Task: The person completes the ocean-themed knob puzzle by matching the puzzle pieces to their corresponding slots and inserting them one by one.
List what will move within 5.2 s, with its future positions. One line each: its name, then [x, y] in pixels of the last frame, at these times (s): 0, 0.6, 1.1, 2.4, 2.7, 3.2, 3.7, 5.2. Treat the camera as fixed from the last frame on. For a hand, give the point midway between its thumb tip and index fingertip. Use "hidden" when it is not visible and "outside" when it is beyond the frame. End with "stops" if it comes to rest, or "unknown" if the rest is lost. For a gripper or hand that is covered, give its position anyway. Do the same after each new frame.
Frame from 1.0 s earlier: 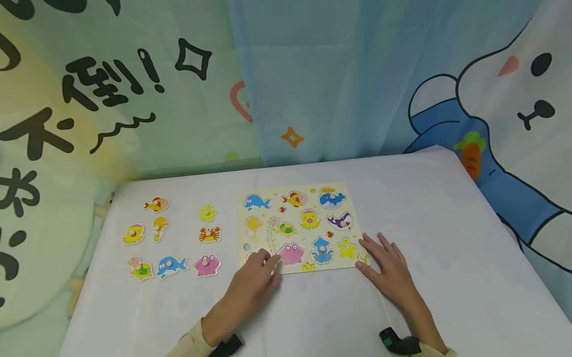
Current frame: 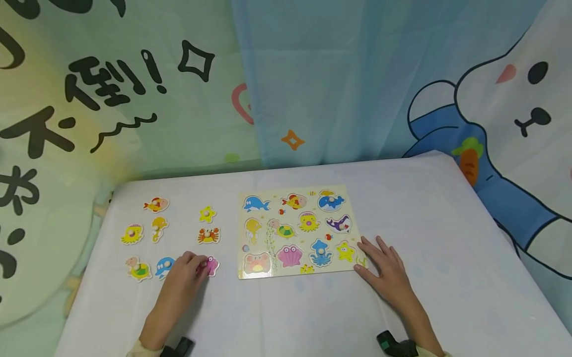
pink shell puzzle piece: [208, 266] [206, 270] [226, 277] [294, 257] [293, 256] stops
left hand: [224, 262] [220, 265] [238, 271] [304, 253] [303, 251] [303, 252] [303, 256] [251, 265]

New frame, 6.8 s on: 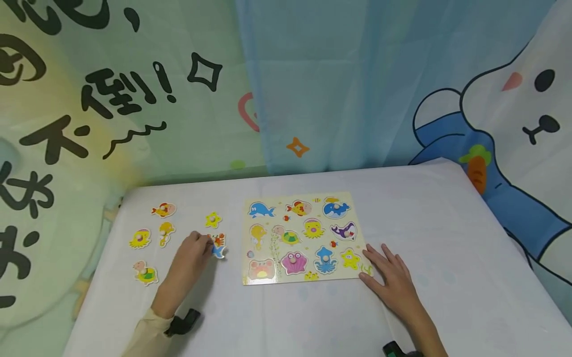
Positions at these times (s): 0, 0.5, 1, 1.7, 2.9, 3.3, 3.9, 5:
blue dolphin puzzle piece: [214, 250] [264, 211] [266, 211] [266, 211] [261, 210] stops
yellow octopus puzzle piece: [140, 238] [140, 238] [140, 238] [140, 238] [140, 238] [140, 238] [143, 236] [156, 232]
left hand: [226, 243] [274, 209] [276, 207] [278, 211] [237, 209] [210, 220] [162, 231] [171, 229]

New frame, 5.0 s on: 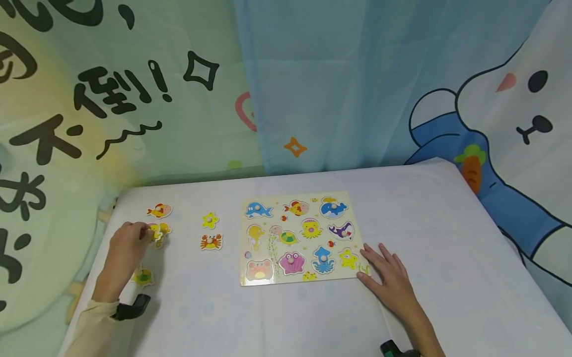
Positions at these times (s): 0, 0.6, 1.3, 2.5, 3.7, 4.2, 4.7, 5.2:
yellow octopus puzzle piece: [152, 233] [192, 232] [254, 236] [312, 230] stops
left hand: [167, 230] [208, 228] [265, 233] [323, 229] [293, 202] [210, 189] [171, 202] [155, 217]

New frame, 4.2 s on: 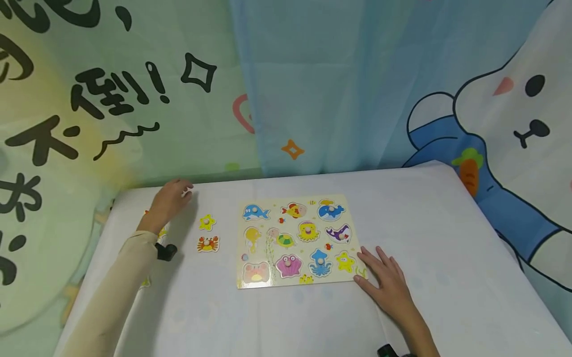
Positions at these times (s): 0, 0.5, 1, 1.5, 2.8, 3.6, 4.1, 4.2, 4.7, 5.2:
green turtle puzzle piece: [145, 282] [145, 282] [145, 282] [145, 282] [138, 277] [232, 247] [282, 240] stops
left hand: [207, 191] [169, 203] [152, 218] [154, 264] [158, 269] [248, 241] [295, 234] [298, 234] [298, 237] [299, 239]

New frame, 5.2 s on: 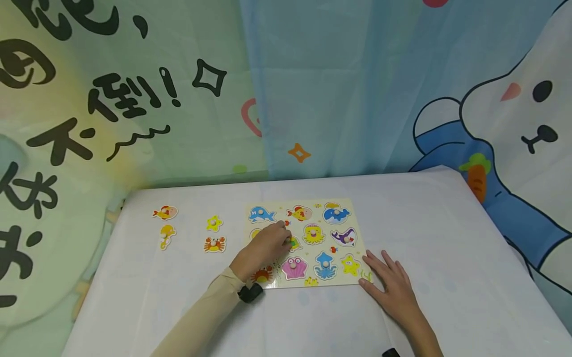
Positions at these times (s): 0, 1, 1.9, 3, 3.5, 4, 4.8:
red crab puzzle piece: [214, 245] [214, 245] [216, 244] [265, 273] [265, 272] [266, 274] [261, 274]
left hand: [304, 242] [304, 236] [234, 240] [275, 271] [276, 269] [277, 271] [258, 260]

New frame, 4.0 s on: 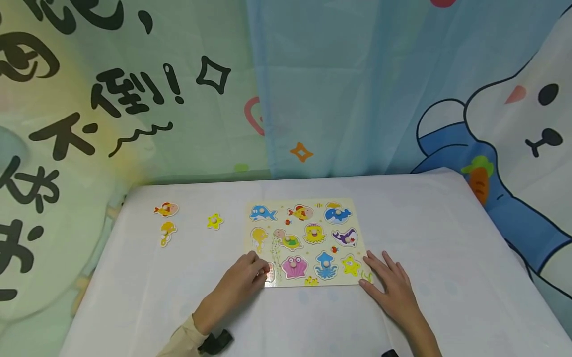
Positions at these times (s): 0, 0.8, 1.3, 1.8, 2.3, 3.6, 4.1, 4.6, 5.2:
yellow seahorse puzzle piece: [167, 233] [167, 233] [168, 233] [168, 233] [170, 234] [258, 240] stops
left hand: [278, 270] [258, 259] [192, 225] [182, 231] [185, 232] [271, 240] [272, 238] [275, 239] [277, 242]

